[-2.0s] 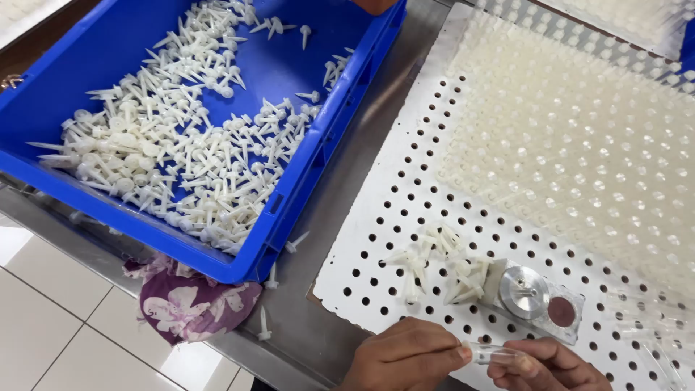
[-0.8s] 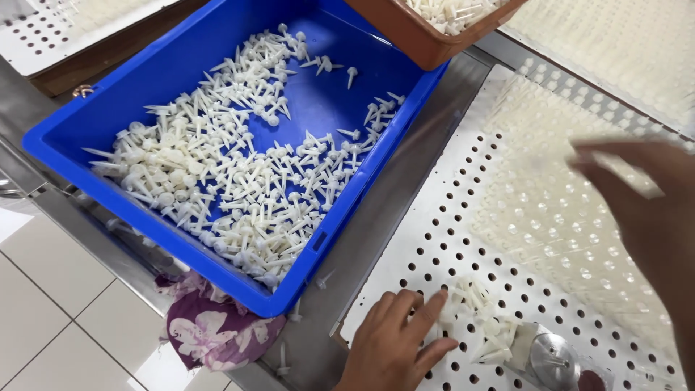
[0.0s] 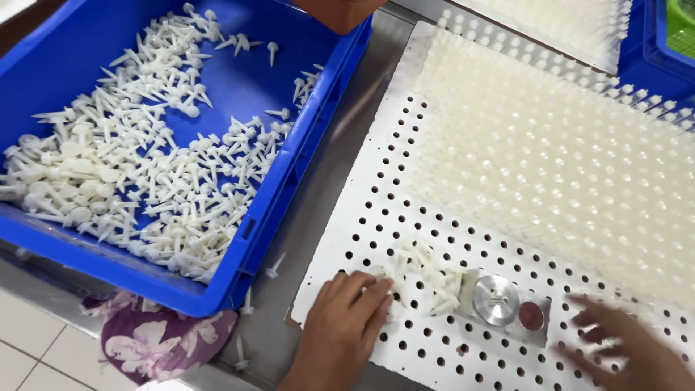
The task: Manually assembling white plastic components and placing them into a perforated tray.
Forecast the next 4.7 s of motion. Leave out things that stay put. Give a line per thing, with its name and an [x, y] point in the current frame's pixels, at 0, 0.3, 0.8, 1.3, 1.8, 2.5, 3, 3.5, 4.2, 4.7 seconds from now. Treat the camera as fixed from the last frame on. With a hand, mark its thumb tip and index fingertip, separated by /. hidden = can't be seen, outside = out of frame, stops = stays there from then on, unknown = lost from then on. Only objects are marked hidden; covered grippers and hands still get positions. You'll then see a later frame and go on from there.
metal jig block with red pad: [505, 305] [505, 305] [505, 305] [505, 305] [505, 305] [505, 305] [505, 305] [505, 305] [511, 325] [509, 343]
clear plastic tube: hidden hidden [558, 315] [555, 314] [492, 363] [463, 311] [448, 73] hidden hidden hidden
white plastic spike cap: hidden hidden [401, 296] [400, 310] [461, 361] [434, 312] hidden hidden hidden hidden
left hand: [389, 305]/[388, 285] [418, 329]/[409, 307] [382, 334]/[399, 306] [403, 335]/[403, 316] [447, 360]/[453, 354] [421, 324]/[422, 304] [399, 309]/[382, 260] [387, 301]/[370, 256] [446, 330]/[463, 317] [458, 321]/[446, 307]
right hand: [564, 330]/[573, 293] [546, 352]/[560, 326] [576, 329]/[585, 312] [568, 321]/[580, 306] [516, 370]/[510, 346] [496, 310]/[499, 284] [445, 81]/[449, 51] [441, 98]/[450, 42] [517, 362]/[530, 285] [557, 368]/[581, 318]

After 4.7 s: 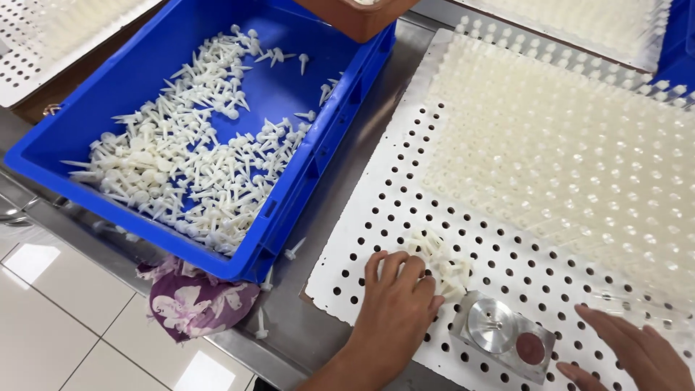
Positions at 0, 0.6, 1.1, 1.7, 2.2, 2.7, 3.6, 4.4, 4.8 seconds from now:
clear plastic tube: hidden hidden hidden [569, 368] [567, 355] [520, 368] [528, 188] [451, 71] hidden
white plastic spike cap: hidden hidden hidden [375, 254] [410, 293] [451, 337] hidden hidden hidden
left hand: [441, 303]/[430, 291] [430, 238]/[432, 224] outside/[370, 2] [363, 273]/[371, 258] [359, 302]/[368, 293] [433, 332]/[443, 329] [416, 302]/[412, 266] [395, 295]/[404, 272] [395, 295]/[404, 273]
right hand: [562, 363]/[585, 311] [609, 298]/[610, 290] unknown

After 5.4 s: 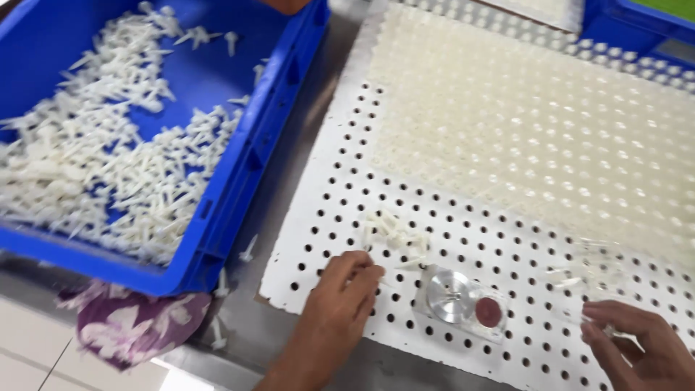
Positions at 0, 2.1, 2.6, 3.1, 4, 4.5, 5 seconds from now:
clear plastic tube: [581, 317] [394, 75] hidden hidden hidden hidden hidden
clear plastic tube: hidden hidden hidden [591, 295] [520, 317] [512, 357] [457, 362]
right hand: [592, 323]/[603, 314] [408, 77]/[413, 70] [485, 104]/[489, 70] [580, 300]/[578, 279] [526, 331]/[528, 311] [531, 353]/[522, 332] [483, 355]/[484, 350]

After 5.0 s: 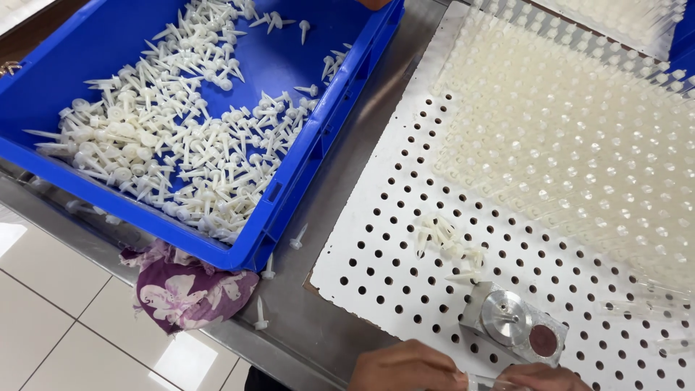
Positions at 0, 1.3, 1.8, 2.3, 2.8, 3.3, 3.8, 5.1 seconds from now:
clear plastic tube: hidden hidden outside outside [567, 358] [570, 360] [564, 353] hidden
white plastic spike cap: hidden hidden hidden [431, 231] [447, 280] [465, 339] [478, 351] hidden
left hand: [460, 382]/[453, 381] [418, 295]/[411, 262] [425, 246]/[423, 222] [424, 244]/[427, 228] [400, 311]/[409, 308] [453, 338]/[458, 335] [462, 348]/[470, 345] [430, 284]/[433, 258]

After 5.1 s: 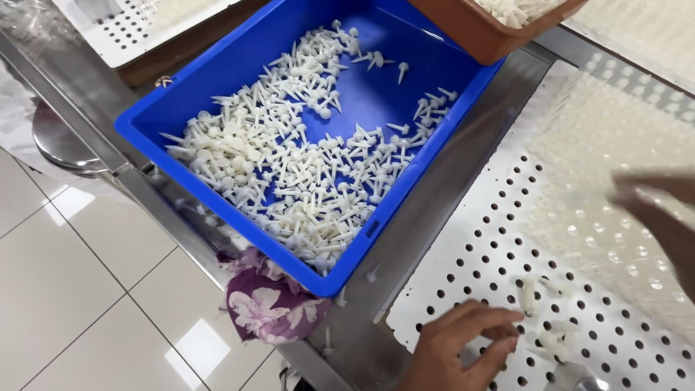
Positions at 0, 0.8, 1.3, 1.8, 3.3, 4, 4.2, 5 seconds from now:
clear plastic tube: hidden hidden hidden outside outside outside [653, 264] hidden
left hand: [510, 343]/[517, 316] [500, 348]/[505, 323] [480, 314]/[486, 288] [532, 287]/[564, 278] outside outside/[563, 387] [519, 375]/[523, 328] [483, 328]/[504, 290]

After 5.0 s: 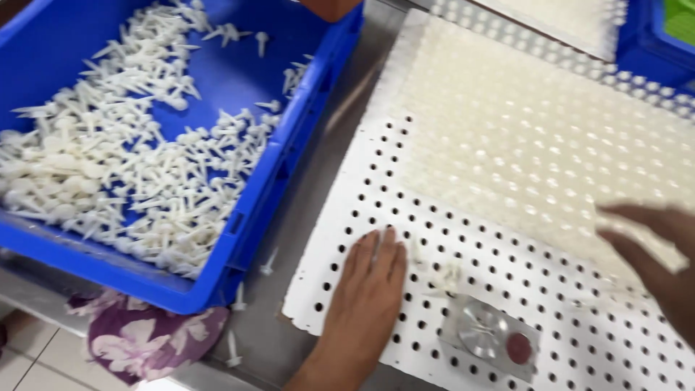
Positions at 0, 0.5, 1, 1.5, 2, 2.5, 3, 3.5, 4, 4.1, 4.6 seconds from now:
clear plastic tube: hidden [582, 324] [541, 334] [533, 342] [493, 348] hidden hidden hidden hidden hidden hidden
white plastic spike cap: hidden hidden [409, 272] [463, 341] [474, 354] hidden hidden hidden hidden hidden hidden
clear plastic tube: hidden hidden hidden hidden hidden hidden hidden hidden [572, 339] [548, 338] [545, 333]
left hand: [384, 285]/[397, 244] [394, 294]/[407, 270] [395, 299]/[409, 272] [444, 340]/[452, 331] [458, 361]/[462, 348] [408, 308]/[405, 272] [407, 290]/[415, 255] [413, 274]/[426, 256] [396, 322]/[404, 304] [393, 325]/[408, 298] [417, 329]/[417, 310]
right hand: [599, 233]/[604, 212] [582, 335]/[581, 325] [549, 349]/[551, 326] [553, 355]/[548, 334] [520, 339]/[513, 343] [463, 124]/[464, 111] [484, 169]/[486, 135] outside [609, 344]/[607, 328] [576, 354]/[572, 332] [551, 351]/[554, 335]

